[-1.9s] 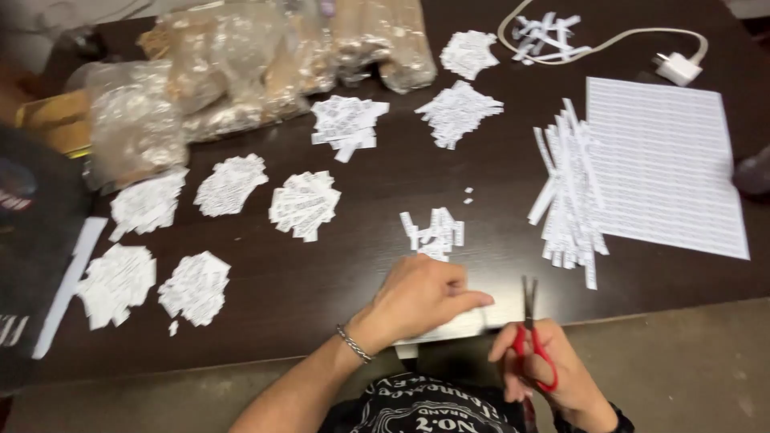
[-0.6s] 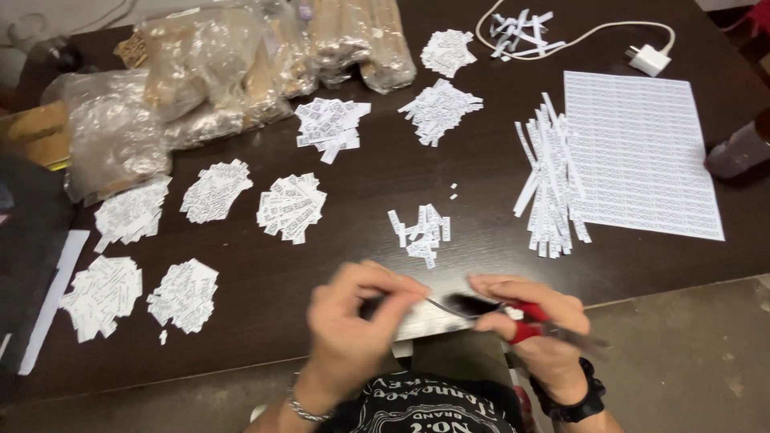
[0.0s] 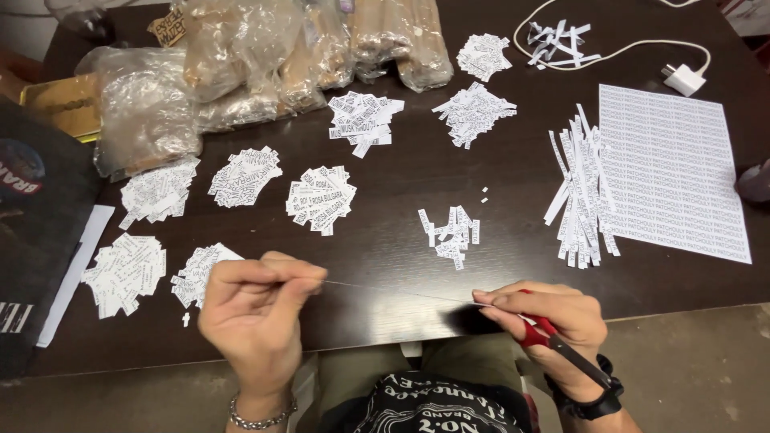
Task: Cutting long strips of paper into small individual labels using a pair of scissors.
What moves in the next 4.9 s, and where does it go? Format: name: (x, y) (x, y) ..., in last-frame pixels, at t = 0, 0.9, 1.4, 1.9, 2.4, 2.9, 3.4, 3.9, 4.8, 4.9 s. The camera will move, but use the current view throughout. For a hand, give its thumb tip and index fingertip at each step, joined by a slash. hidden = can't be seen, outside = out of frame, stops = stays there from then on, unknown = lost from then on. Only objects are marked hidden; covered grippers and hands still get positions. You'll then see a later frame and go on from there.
red-handled scissors: (549, 339) (479, 299) (466, 298) (487, 285) (445, 310) (496, 269) (493, 264) (444, 290) (518, 240) (503, 243)
printed paper strip: (403, 292) (343, 262) (374, 268) (371, 270) (389, 276) (376, 269) (390, 270) (394, 244) (409, 245) (394, 236)
left hand: (314, 277)/(272, 280) (406, 253)/(414, 254) (422, 263)/(426, 272) (417, 264)/(423, 271) (434, 270)/(438, 277) (435, 266)/(439, 259) (440, 264)/(438, 265) (414, 236)/(420, 237) (419, 239)/(420, 238) (403, 232)/(406, 232)
right hand: (489, 319)/(491, 312) (452, 340)/(439, 327) (433, 329)/(431, 314) (465, 302)/(442, 304) (415, 344)/(417, 330) (449, 269)/(452, 260) (450, 265)/(464, 244) (418, 324)/(415, 304) (466, 241)/(478, 228) (462, 256)/(462, 247)

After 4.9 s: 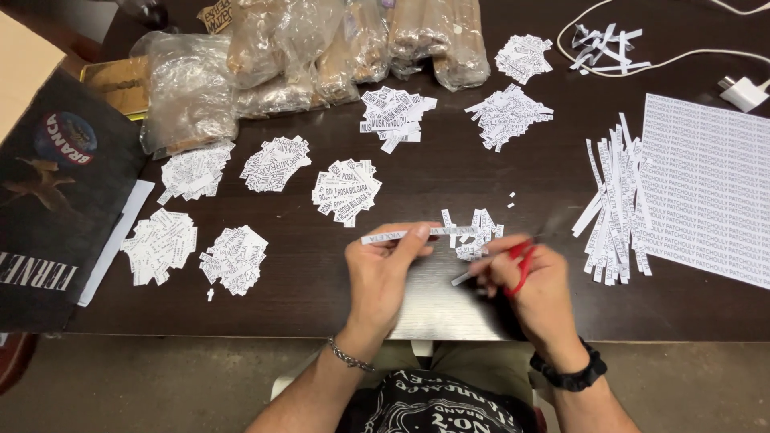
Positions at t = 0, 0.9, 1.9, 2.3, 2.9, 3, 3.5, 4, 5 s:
red-handled scissors: (529, 249) (473, 269) (540, 242) (470, 277) (522, 282) (570, 300) (697, 359) (649, 343) (606, 257)
printed paper strip: (419, 232) (420, 243) (450, 244) (463, 232) hidden hidden hidden hidden hidden
printed paper strip: hidden hidden hidden hidden hidden hidden hidden (584, 267) (477, 227)
printed paper strip: hidden hidden hidden hidden hidden hidden hidden (617, 269) (556, 265)
left hand: (428, 229)/(431, 228) (449, 237)/(451, 238) (446, 244)/(449, 241) (458, 232)/(462, 231) (481, 240)/(449, 265) (482, 245)/(437, 271) (579, 312)/(595, 253) (542, 332)/(549, 325) (403, 213)/(369, 189)
right hand: (485, 258)/(486, 249) (435, 282)/(439, 279) (487, 245)/(502, 222) (440, 302)/(440, 289) (499, 302)/(483, 304) (559, 314)/(522, 318) (681, 369)/(627, 345) (589, 335)/(607, 307) (548, 254)/(565, 239)

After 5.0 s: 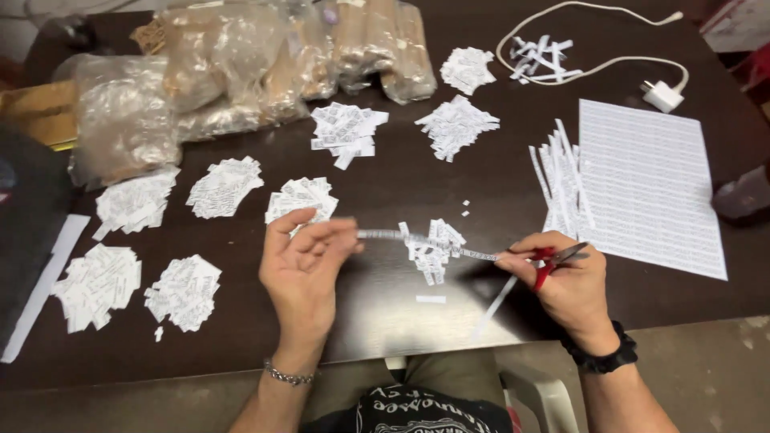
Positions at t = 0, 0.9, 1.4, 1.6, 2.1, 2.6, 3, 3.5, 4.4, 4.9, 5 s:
red-handled scissors: (550, 261) (477, 251) (468, 242) (404, 280) (398, 269) (457, 240) (461, 247) (416, 270) (424, 277) (416, 273) (419, 273)
printed paper strip: (427, 242) (395, 248) (295, 219) (331, 225) (349, 241) (359, 251) (342, 231) (364, 241) (375, 226) (393, 240) (379, 243)
left hand: (352, 235)/(315, 213) (410, 257)/(423, 253) (337, 211)/(351, 211) (354, 218)/(369, 219) (378, 236)/(393, 243) (397, 250)/(402, 248) (359, 226)/(366, 225) (396, 235)/(404, 238) (373, 226)/(381, 225) (394, 237)/(402, 241) (395, 238)/(403, 242)
right hand: (498, 262)/(513, 247) (414, 268)/(430, 246) (435, 252)/(437, 243) (377, 317)/(375, 292) (371, 294)/(371, 297) (409, 244)/(421, 230) (427, 257)/(426, 246) (388, 293)/(388, 290) (400, 302)/(393, 292) (388, 295)/(385, 294) (392, 288)/(391, 297)

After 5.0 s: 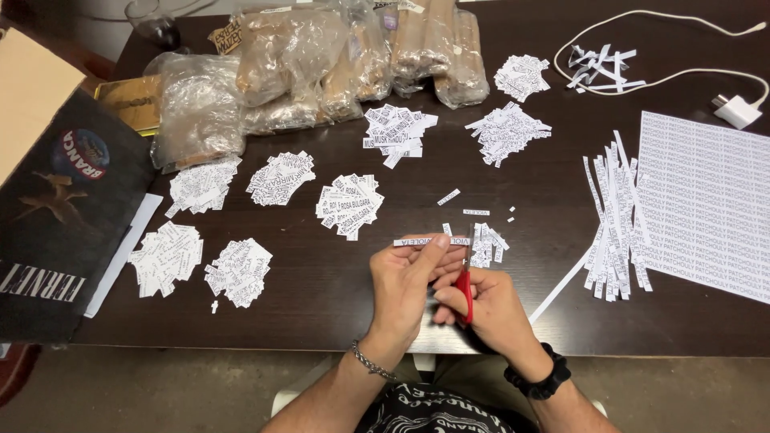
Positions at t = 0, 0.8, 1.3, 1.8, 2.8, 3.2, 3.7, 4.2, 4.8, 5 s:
red-handled scissors: (466, 275) (468, 280) (465, 275) (660, 345) (567, 348) (525, 314) (471, 314) (466, 302) (459, 310) (461, 307)
printed paper strip: (431, 242) (446, 226) (440, 240) hidden hidden hidden hidden hidden hidden hidden
printed paper strip: (562, 284) (562, 284) (562, 284) (562, 284) (462, 321) (423, 301) (405, 252) (416, 280) (423, 275) (405, 275)
left hand: (448, 238)/(454, 243) (430, 228)/(436, 233) (443, 239)/(452, 246) (527, 385)/(545, 326) (406, 300)/(403, 289) (462, 313)/(468, 327) (433, 247)/(445, 257) (448, 276)/(468, 287) (440, 274)/(459, 281) (441, 272)/(461, 285)
right hand: (438, 288)/(437, 297) (442, 303)/(435, 293) (437, 289)/(437, 302) (649, 346)/(608, 333) (520, 346)/(529, 340) (474, 324)/(483, 312) (443, 353)/(438, 324) (437, 325)/(434, 317) (431, 336)/(428, 328) (429, 323)/(428, 332)

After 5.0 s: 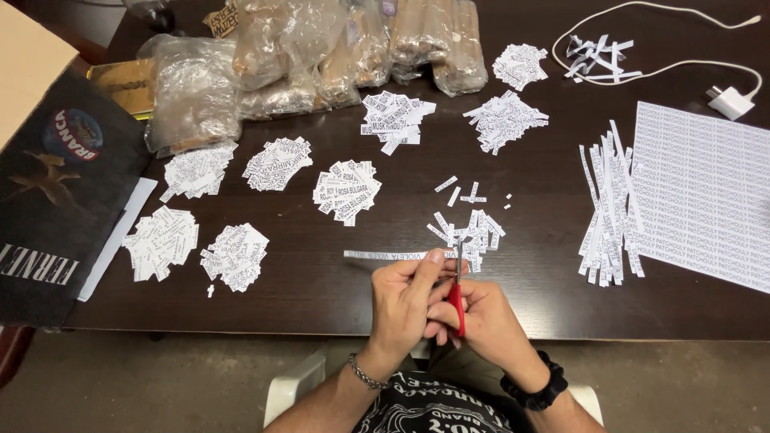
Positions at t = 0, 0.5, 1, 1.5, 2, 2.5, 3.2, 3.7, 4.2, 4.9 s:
red-handled scissors: (457, 289) (515, 263) (455, 291) (459, 284) (522, 260) (473, 279) (473, 271) (529, 246) (460, 277) (570, 290)
printed paper strip: (403, 255) (415, 260) (413, 239) (422, 249) (415, 256) (411, 236) (421, 246) (445, 243) (453, 241) hidden
left hand: (439, 252)/(457, 266) (448, 263)/(456, 254) (431, 236)/(440, 240) (439, 246)/(448, 250) (448, 257)/(456, 254) (416, 233)/(426, 238) (440, 246)/(449, 245) (429, 240)/(437, 236) (444, 239)/(448, 243) (490, 273)/(430, 287)
right hand: (425, 305)/(424, 313) (468, 266)/(479, 254) (426, 318)/(426, 301) (427, 306)/(427, 295) (467, 262)/(468, 260) (446, 302)/(440, 289) (441, 279)/(440, 285) (478, 247)/(490, 236) (430, 298)/(430, 293) (557, 303)/(528, 299)

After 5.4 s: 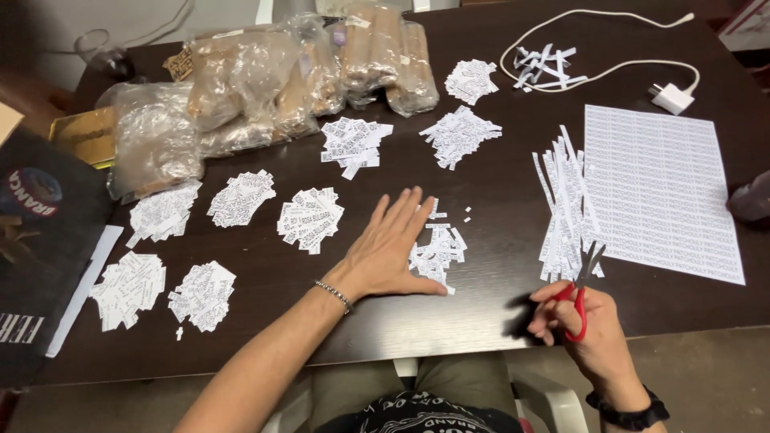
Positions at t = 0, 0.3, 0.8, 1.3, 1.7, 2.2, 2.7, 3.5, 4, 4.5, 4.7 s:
red-handled scissors: (576, 289) (581, 290) (568, 299) (572, 303) (562, 295) (583, 312) (599, 314) (611, 324) stops
left hand: (445, 296)/(432, 199) (449, 276)/(448, 211) (455, 283)/(442, 202) (455, 284)/(441, 199) (459, 284)/(443, 195) (529, 229)/(532, 205) (592, 215)/(607, 222) (604, 214)/(606, 218) (585, 212)/(579, 215) (580, 214)/(583, 220) (578, 214)/(581, 219)
right hand: (553, 296)/(534, 301) (555, 297)/(535, 300) (539, 305)/(531, 306) (541, 310)/(534, 309) (531, 302)/(526, 305) (544, 316)/(536, 310) (568, 320)/(547, 313) (572, 322)/(560, 307) (573, 320)/(559, 305) stops

